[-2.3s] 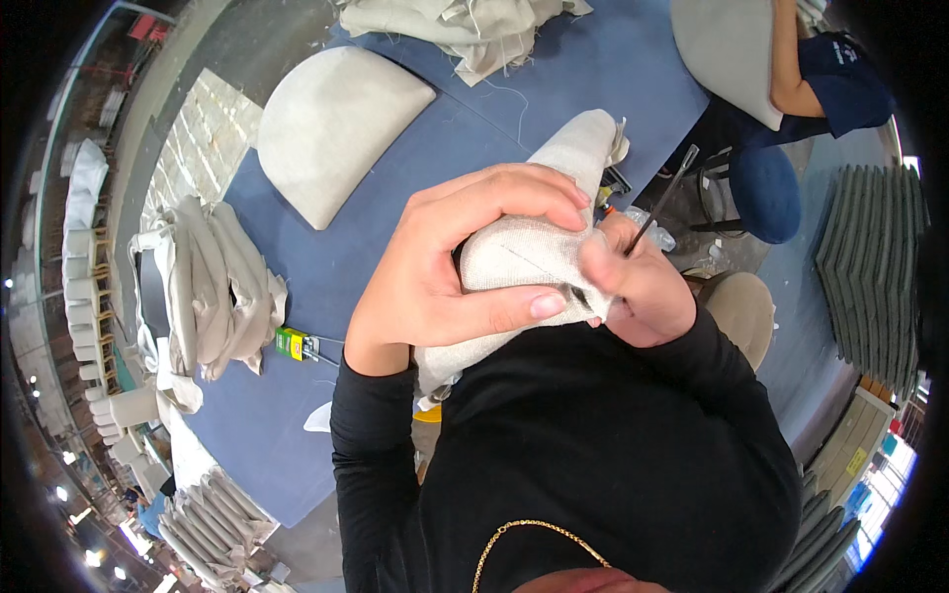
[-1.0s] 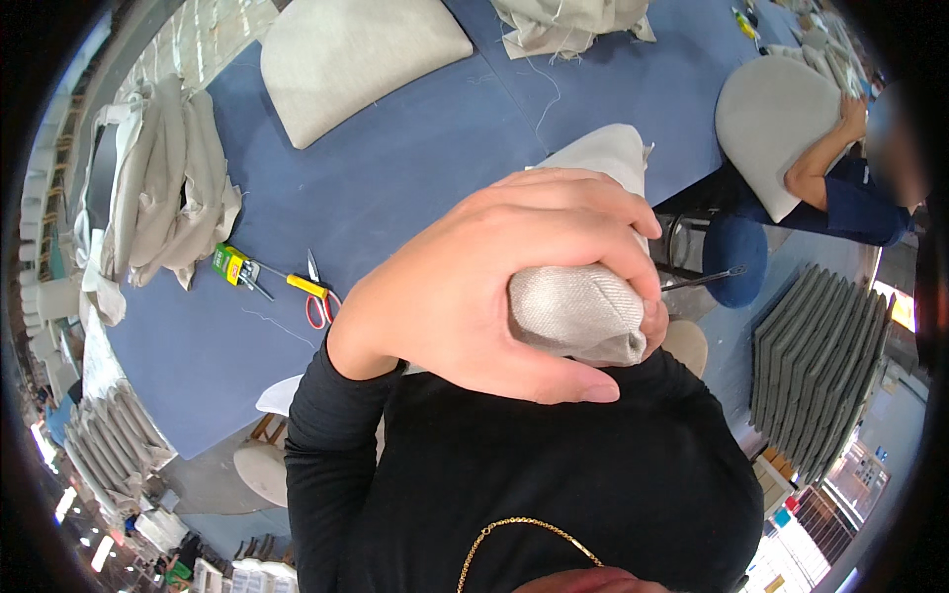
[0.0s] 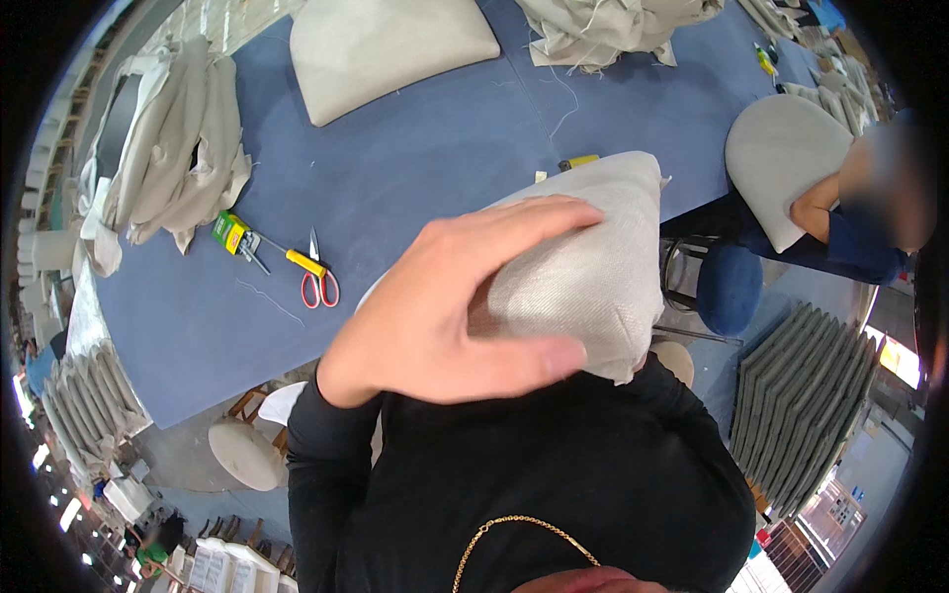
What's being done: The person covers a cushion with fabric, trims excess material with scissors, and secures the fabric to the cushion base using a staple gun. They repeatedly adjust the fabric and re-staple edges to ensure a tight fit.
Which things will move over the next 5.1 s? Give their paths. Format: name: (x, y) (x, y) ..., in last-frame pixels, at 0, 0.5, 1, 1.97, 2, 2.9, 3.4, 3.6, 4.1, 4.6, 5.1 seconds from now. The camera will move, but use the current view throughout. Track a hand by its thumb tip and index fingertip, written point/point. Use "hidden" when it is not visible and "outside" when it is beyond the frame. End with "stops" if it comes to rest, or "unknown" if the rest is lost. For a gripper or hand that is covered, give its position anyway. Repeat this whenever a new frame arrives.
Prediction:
beige fabric-covered seat cushion: (571, 267) (581, 281) (582, 282) (527, 270) (527, 265) (353, 217) (412, 184) (419, 185) (412, 188) (421, 187) (478, 183)
thin dark metal tucking tool: (694, 335) (685, 354) (684, 354) hidden hidden (361, 283) (272, 271) stops
left hand: (560, 380)/(587, 215) (572, 372)/(602, 240) (544, 406)/(607, 325) (402, 356)/(377, 294) (401, 355)/(376, 297) (373, 278)/(387, 269) (277, 288)/(275, 292) (309, 279)/(303, 277) (335, 261)/(324, 265) (341, 241)/(308, 252) (275, 247)/(299, 242)
right hand: (615, 352)/(559, 248) (600, 378)/(556, 284) (598, 374)/(546, 270) (580, 168)/(575, 143) (585, 154)/(583, 132) (394, 285)/(410, 288) (489, 242)/(489, 230) (538, 207)/(541, 199) (525, 152)/(512, 157) (523, 192)/(515, 185) (618, 71)/(563, 64)

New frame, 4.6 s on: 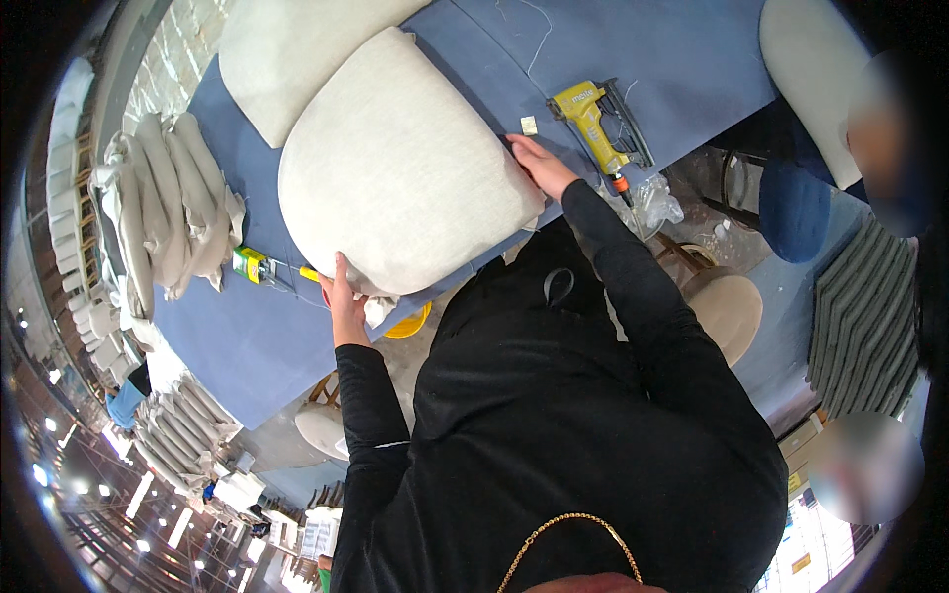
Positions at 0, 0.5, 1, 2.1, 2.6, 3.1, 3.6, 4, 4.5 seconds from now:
beige fabric-covered seat cushion: (403, 170) (408, 191) (296, 269) (416, 175) (421, 245) (389, 227) (433, 161) (435, 161) (421, 170)
left hand: (341, 254)/(322, 267) (272, 297)/(295, 280) (218, 312)/(174, 240) (364, 298)/(260, 243) (219, 357)/(219, 299) (258, 272)/(235, 237) (348, 202)/(315, 199) (346, 202)/(313, 198) (304, 206)/(336, 183)
right hand: (510, 145)/(504, 135) (370, 45)/(327, 74) (176, 200)/(206, 179) (510, 50)/(458, 60) (573, 131)/(548, 133) (521, 145)/(497, 115) (586, 129)/(555, 139) (574, 126)/(540, 133) (503, 138)/(503, 138)

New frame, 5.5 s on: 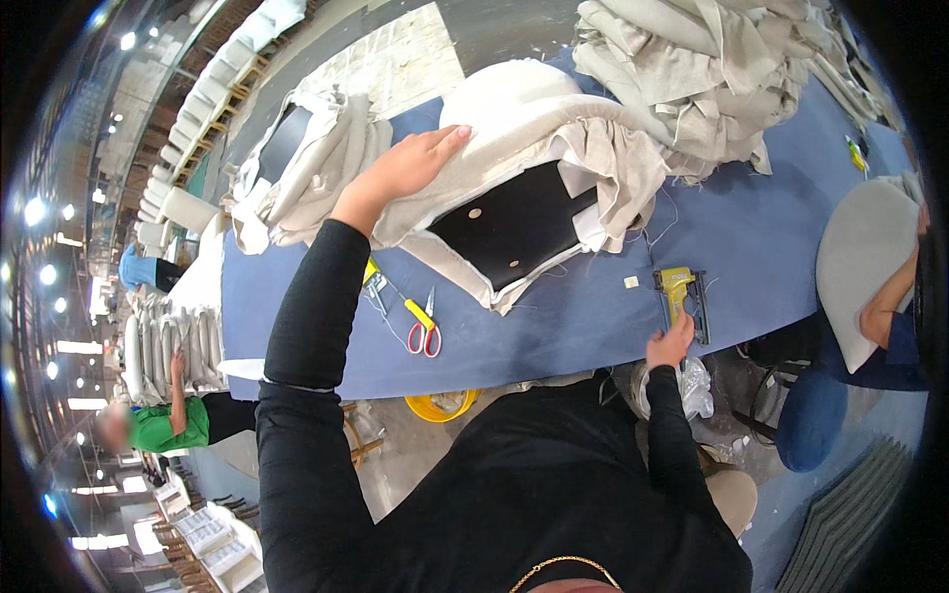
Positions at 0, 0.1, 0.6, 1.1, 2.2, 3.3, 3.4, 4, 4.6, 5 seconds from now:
beige fabric-covered seat cushion: (512, 200) (510, 201) (514, 197) (511, 194) (492, 186) (432, 219) (436, 220) (448, 219) (444, 273) (468, 302)
yellow staple gun: (681, 301) (677, 300) (604, 269) (563, 305) (538, 309) (538, 309) (538, 309) (538, 309) (538, 309) (549, 312)
left hand: (465, 131)/(459, 134) (461, 128)/(455, 132) (475, 116)/(467, 133) (442, 148)/(448, 138) (384, 195)/(424, 170) (402, 188)/(388, 146) (405, 186)/(390, 144) (422, 203)/(405, 154) (440, 294)/(424, 221) (455, 312)/(428, 258)
right hand: (660, 332)/(680, 305) (660, 334)/(677, 304) (592, 269)/(589, 266) (539, 315)/(549, 287) (419, 237)/(418, 245) (431, 182)/(418, 188) (429, 187)/(418, 192) (447, 224)/(456, 254) (462, 298)/(449, 210) (518, 312)/(492, 243)

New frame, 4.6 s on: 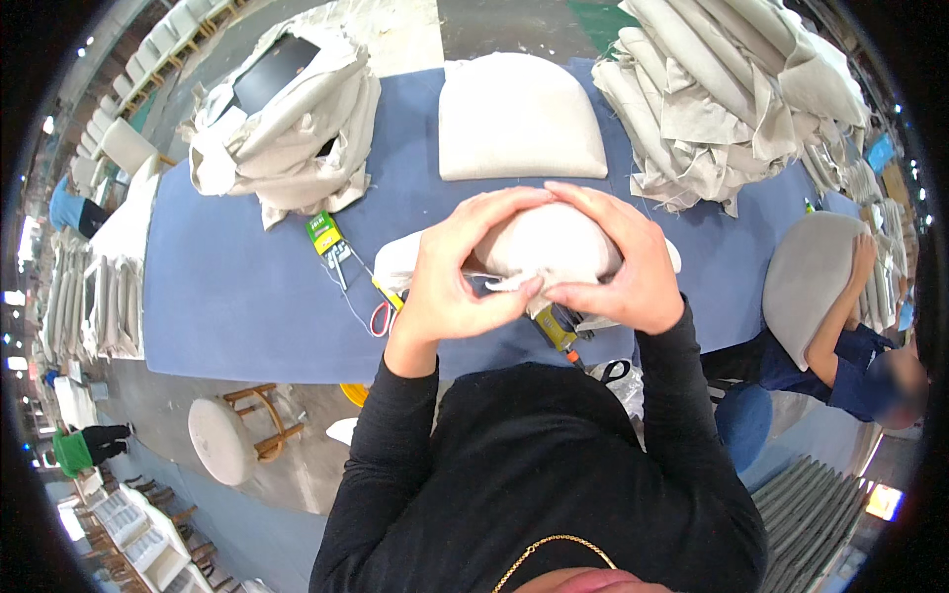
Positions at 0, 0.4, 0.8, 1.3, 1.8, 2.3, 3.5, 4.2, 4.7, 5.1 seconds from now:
beige fabric-covered seat cushion: (541, 259) (527, 293) (545, 214) (552, 195) (549, 243) (570, 222) (618, 189) (604, 194) (607, 202) (611, 204)
yellow staple gun: (556, 326) (552, 317) (550, 313) (582, 302) (665, 320) hidden hidden hidden hidden hidden
yellow-handled screwdriver: (385, 291) (385, 291) (385, 291) (385, 291) hidden hidden (569, 224) (540, 216) (560, 253) (562, 256)
left hand: (530, 282)/(534, 197) (497, 301)/(490, 237) (536, 225)/(494, 175) (525, 197)/(476, 149) (512, 242)/(506, 173) (406, 260)/(384, 240) (548, 255)/(546, 212) (509, 247)/(517, 208) (550, 272)/(545, 236) (553, 275)/(548, 243)
right hand: (550, 290)/(559, 193) (576, 310)/(574, 237) (553, 326)/(558, 304) (591, 321)/(591, 292) (667, 303)/(677, 287) (638, 246)/(671, 157) (664, 155)/(676, 108) (660, 164)/(666, 119) (656, 195)/(667, 142) (665, 184)/(670, 142)

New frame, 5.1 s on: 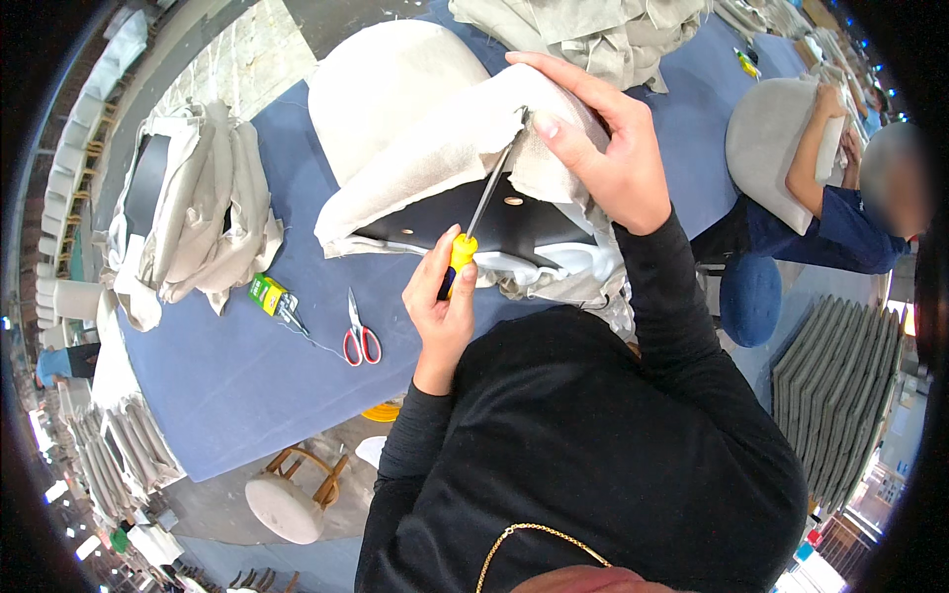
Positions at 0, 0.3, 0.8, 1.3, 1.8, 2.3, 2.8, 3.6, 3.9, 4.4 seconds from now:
beige fabric-covered seat cushion: (477, 178) (471, 179) (469, 180) (440, 223) (475, 318) (525, 314) (430, 266) (467, 321) stops
yellow-handled screwdriver: (469, 239) (461, 235) (468, 244) (439, 336) (345, 321) (378, 305) stops
small beige square piece: hidden hidden hidden hidden hidden hidden (569, 218) (595, 167) (478, 429) (399, 429)
left hand: (470, 261)/(450, 229) (465, 257)/(444, 227) (482, 263)/(449, 225) (422, 315)/(447, 356) (347, 322)/(347, 326) (533, 405)/(550, 354) (305, 434)/(280, 414) (496, 371)/(494, 329) (514, 375)/(516, 315) (512, 370)/(484, 299)
right hand: (536, 122)/(522, 64) (530, 119)/(518, 59) (527, 131)/(510, 62) (507, 208)/(471, 121) (552, 346)/(513, 222) (574, 374)/(582, 175) (616, 188)/(617, 177) (606, 159)/(601, 164) (686, 225)/(656, 201) (512, 332)/(551, 326)

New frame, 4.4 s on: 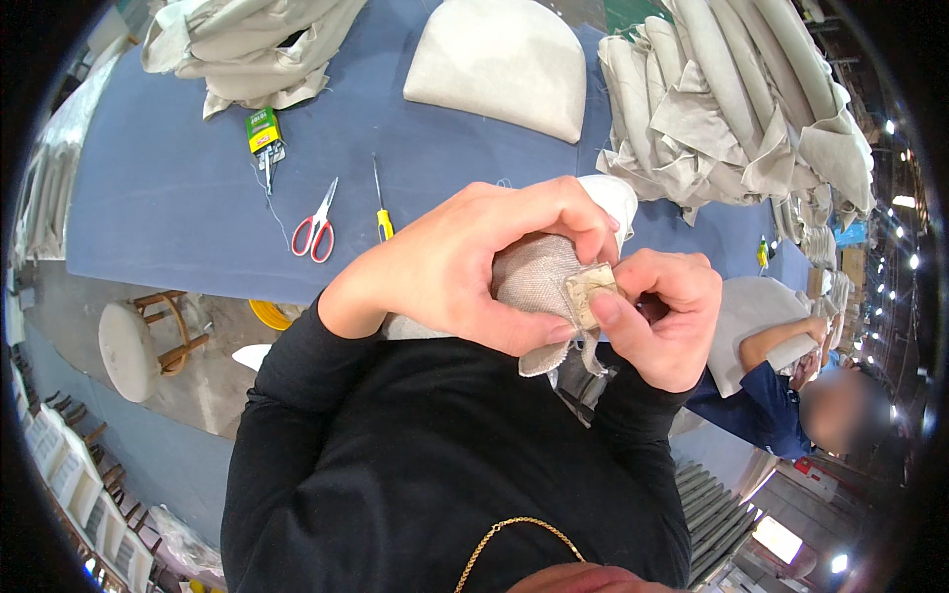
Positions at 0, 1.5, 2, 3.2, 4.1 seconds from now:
beige fabric-covered seat cushion: (549, 267) (501, 186) (522, 193) (589, 211) (530, 210)
yellow staple gun: (576, 287) (576, 287) (577, 287) (709, 359) (596, 296)
small beige square piece: (592, 294) (510, 276) (532, 291) hidden hidden
left hand: (553, 328)/(585, 255) (481, 166)/(469, 105) (499, 177)/(495, 110) (556, 210)/(579, 143) (492, 247)/(526, 214)
right hand: (583, 296)/(610, 311) (491, 272)/(491, 274) (554, 308)/(568, 284) (624, 362)/(558, 303) (581, 307)/(563, 311)

